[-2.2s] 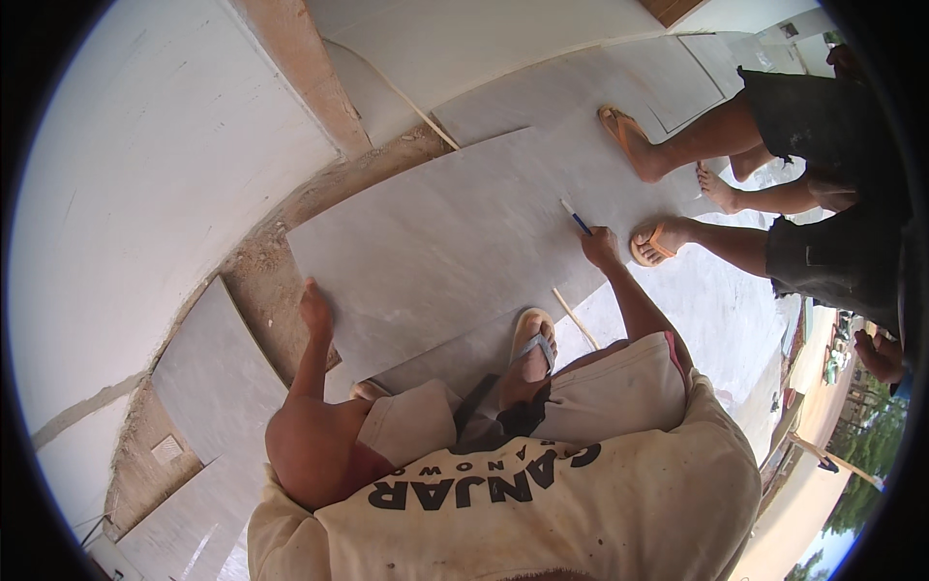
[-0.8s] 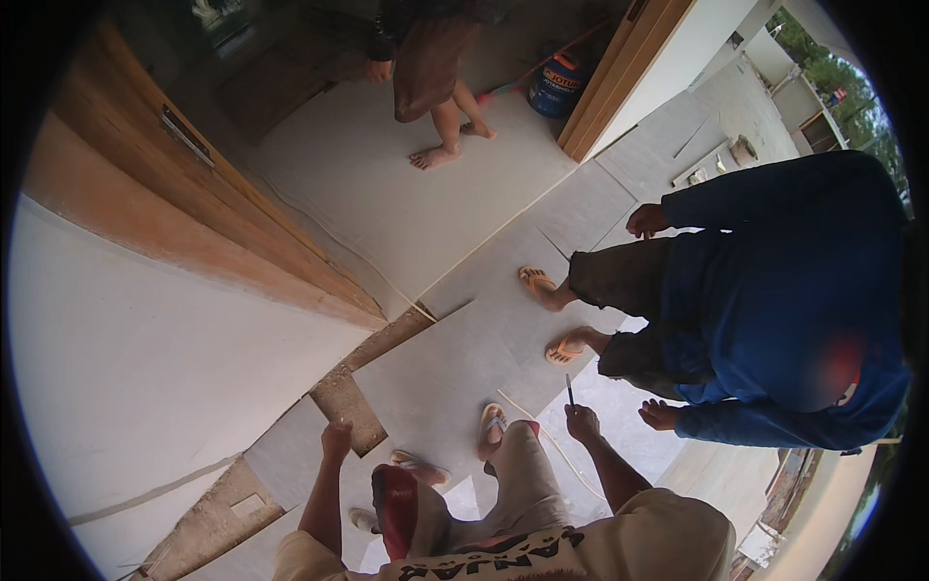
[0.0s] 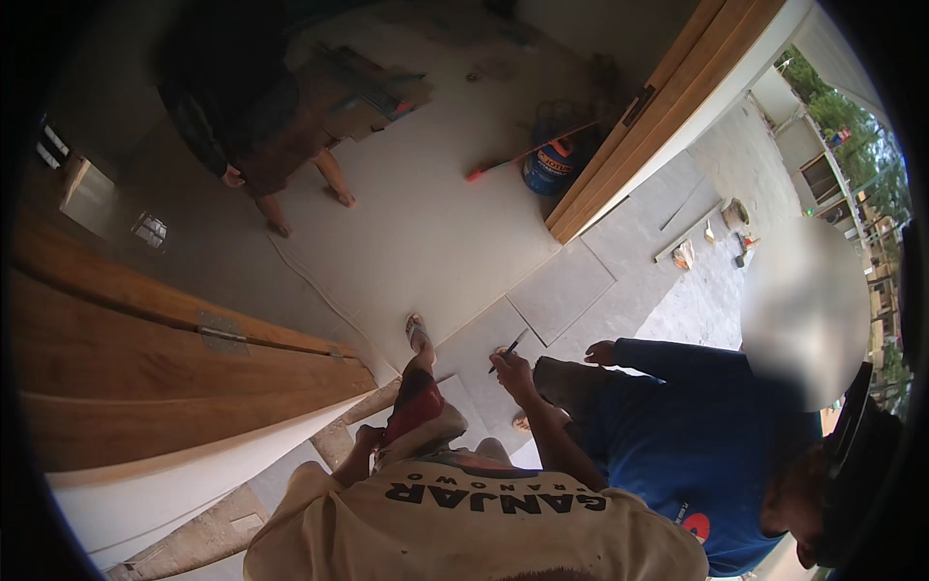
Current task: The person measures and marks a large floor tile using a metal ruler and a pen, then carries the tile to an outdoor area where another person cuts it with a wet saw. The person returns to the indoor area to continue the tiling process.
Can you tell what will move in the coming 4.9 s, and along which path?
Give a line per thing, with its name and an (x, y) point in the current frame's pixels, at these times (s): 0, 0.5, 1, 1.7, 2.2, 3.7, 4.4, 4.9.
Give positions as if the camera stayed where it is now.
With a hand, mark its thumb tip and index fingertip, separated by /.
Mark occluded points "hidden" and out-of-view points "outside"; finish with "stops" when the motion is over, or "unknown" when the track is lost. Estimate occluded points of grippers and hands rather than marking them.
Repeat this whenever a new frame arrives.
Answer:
blue pen with white cap: (509, 349) (550, 287) (522, 199) hidden hidden (441, 45) (430, 43) (394, 81)
metal tape measure: hidden (471, 71) (471, 71) (471, 71) (471, 71) hidden (441, 28) (426, 58)
left hand: (387, 424)/(379, 436) (373, 205)/(367, 216) (385, 154)/(381, 159) (373, 95)/(371, 97) (404, 66)/(398, 70) unknown
right hand: (496, 360)/(496, 365) (534, 298)/(531, 301) (509, 208)/(517, 215) (478, 91)/(479, 97) (498, 72)/(500, 75) (449, 42)/(445, 46) (442, 42)/(430, 52) (408, 79)/(407, 91)

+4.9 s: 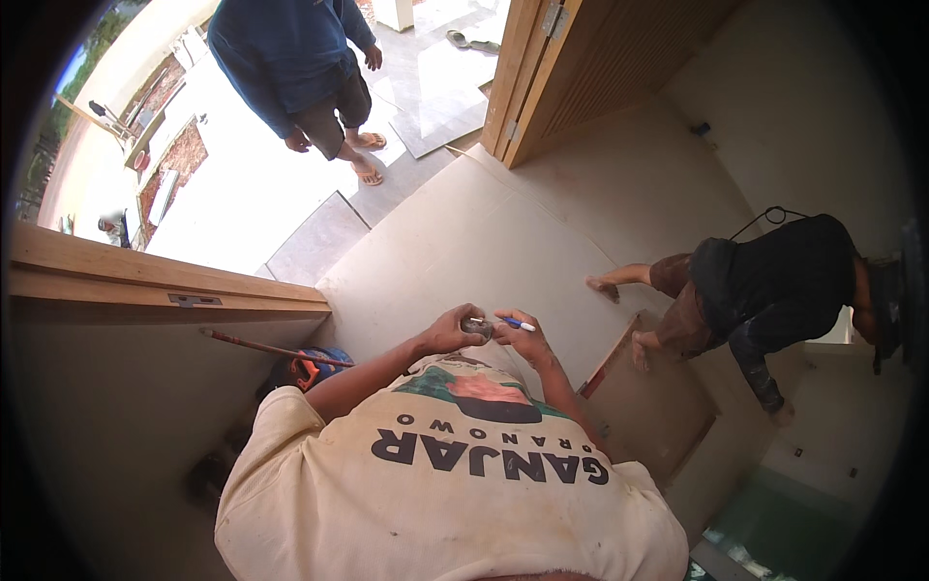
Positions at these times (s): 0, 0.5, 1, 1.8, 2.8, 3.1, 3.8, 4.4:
large gray floor tile: (443, 105) (443, 105) (443, 105) (443, 105) (443, 105) (443, 105) (443, 105) (448, 122)
blue pen with white cap: (515, 322) (474, 173) (448, 102) (469, 29) (462, 23) (442, 26) (388, 139) (396, 155)
metal tape measure: (476, 327) (430, 177) (380, 105) (401, 22) outside outside (481, 71) (483, 92)
left hand: (480, 340)/(479, 318) (444, 198)/(441, 197) (382, 135)/(379, 137) (398, 45)/(390, 51) outside/(430, 1) outside/(438, 0) (487, 81)/(485, 81) (489, 100)/(488, 103)
right hand: (497, 323)/(495, 314) (453, 183)/(452, 181) (426, 105)/(426, 108) (452, 28)/(454, 32) (460, 16)/(459, 20) (446, 20)/(443, 23) (391, 137)/(389, 143) (400, 152)/(396, 158)

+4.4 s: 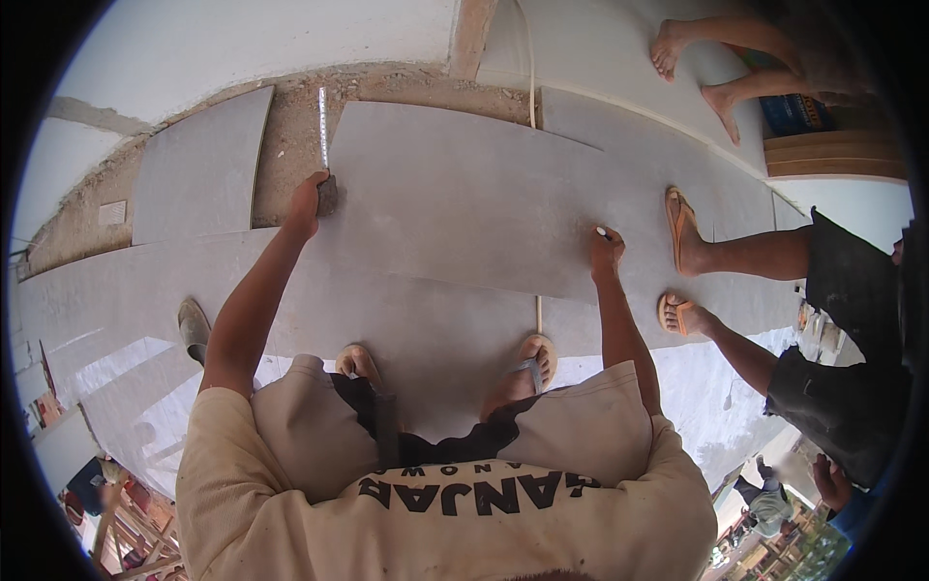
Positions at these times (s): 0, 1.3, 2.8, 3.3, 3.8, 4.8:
large gray floor tile: (464, 196) (294, 267) stops
blue pen with white cap: (602, 232) (403, 249) (452, 230) (519, 185) (520, 166) (549, 208)
metal tape measure: (327, 186) (184, 333) (251, 267) (446, 290) (466, 299) (473, 280)
left hand: (328, 174)/(332, 178) (172, 323)/(180, 317) (250, 258)/(256, 273) (450, 279)/(446, 302) (465, 289)/(464, 306) (477, 264)/(478, 274)
right hand: (595, 229)/(604, 230) (390, 249)/(402, 235) (425, 229)/(428, 231) (489, 190)/(493, 206) (494, 176)/(497, 177) (522, 207)/(521, 205)

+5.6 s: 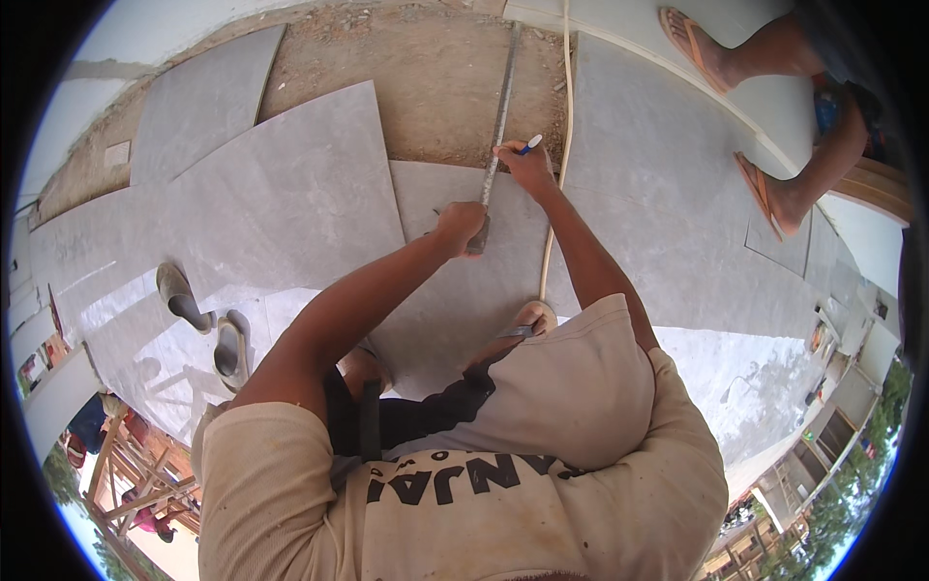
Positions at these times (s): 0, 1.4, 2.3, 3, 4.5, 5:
blue pen with white cap: (525, 147) (529, 148) (522, 156) (540, 208) (433, 201) (447, 83)
metal tape measure: (479, 227) (482, 229) (470, 228) (244, 154) (386, 95) (387, 95)
left hand: (484, 210)/(486, 219) (492, 209)/(488, 218) (476, 210)/(473, 225) (248, 150)/(244, 149) (385, 75)/(383, 66) (387, 75)/(386, 66)
right hand: (496, 150)/(499, 153) (500, 151)/(505, 157) (486, 158)/(489, 162) (506, 206)/(506, 207) (416, 210)/(408, 202) (419, 90)/(421, 91)

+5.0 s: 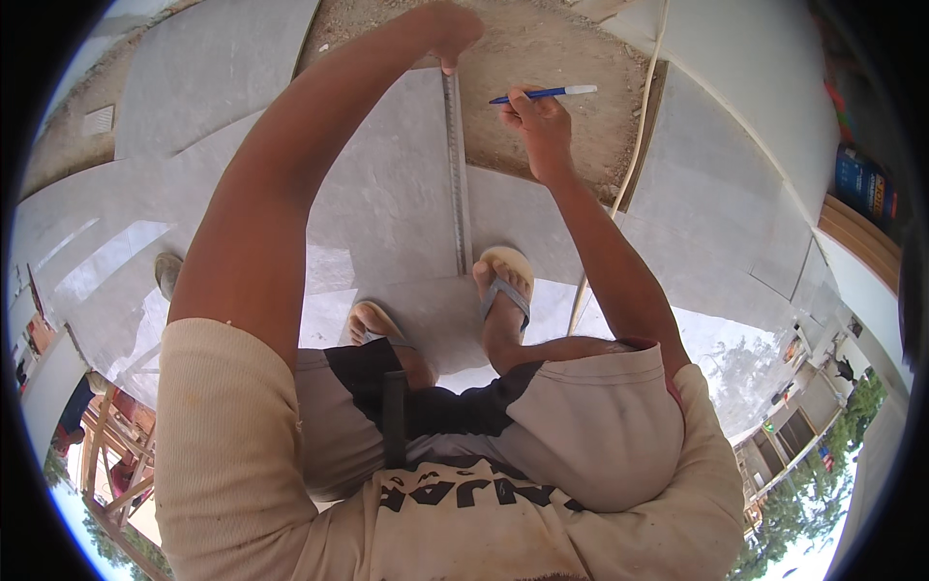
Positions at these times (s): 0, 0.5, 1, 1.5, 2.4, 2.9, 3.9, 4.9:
blue pen with white cap: (543, 93) (506, 70) (495, 68) (493, 68) (491, 67) (527, 76) (536, 109) (515, 108)
metal tape measure: (449, 76) (444, 79) (448, 78) (447, 76) (355, 97) (341, 108) (336, 94) (325, 100)
left hand: (453, 54)/(452, 42) (444, 61)/(443, 45) (444, 59)/(442, 43) (451, 63)/(445, 41) (352, 91)/(349, 77) (334, 102)/(331, 88) (319, 73)/(316, 67) (326, 80)/(346, 55)
right hand: (513, 94)/(509, 92) (471, 78)/(475, 69) (465, 76)/(468, 69) (463, 76)/(466, 69) (463, 75)/(467, 69) (497, 80)/(502, 74) (504, 115)/(509, 108) (484, 119)/(489, 111)

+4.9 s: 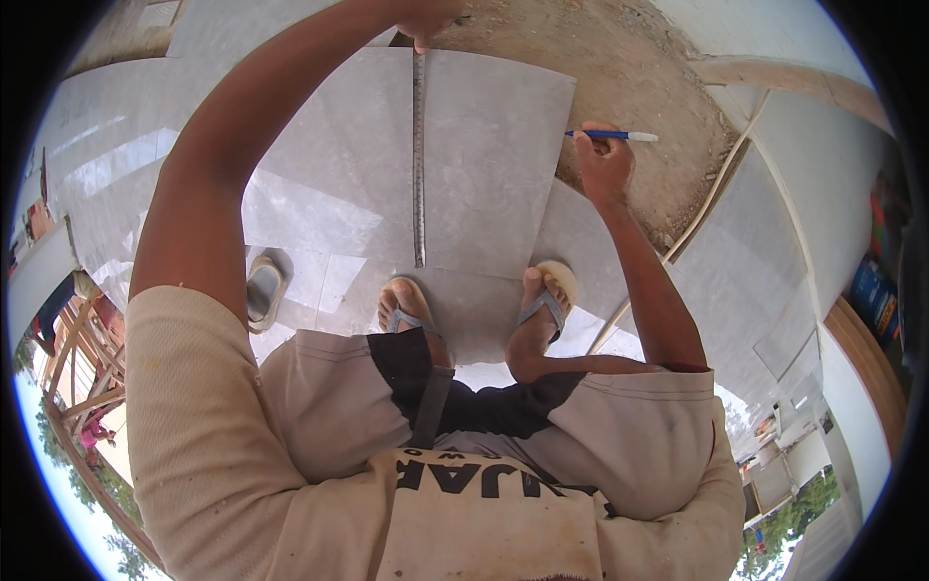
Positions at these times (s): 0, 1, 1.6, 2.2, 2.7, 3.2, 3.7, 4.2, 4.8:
blue pen with white cap: (611, 135) (530, 68) (473, 44) (464, 45) (507, 58) (623, 150) (630, 114) (613, 98) (613, 100)
metal tape measure: (420, 58) (422, 58) (420, 60) (421, 62) (394, 58) (300, 75) (352, 74) (332, 73) (369, 66)
left hand: (428, 38)/(456, 20) (433, 34)/(457, 25) (443, 45)/(460, 28) (428, 47)/(460, 26) (414, 39)/(431, 18) (302, 75)/(296, 72) (351, 73)/(340, 76) (329, 71)/(318, 74) (367, 66)/(342, 72)
right hand: (579, 134)/(585, 128) (495, 78)/(498, 72) (442, 57)/(448, 49) (437, 59)/(443, 50) (471, 66)/(474, 60) (593, 143)/(591, 136) (604, 103)/(613, 97) (581, 91)/(586, 84) (580, 91)/(586, 86)

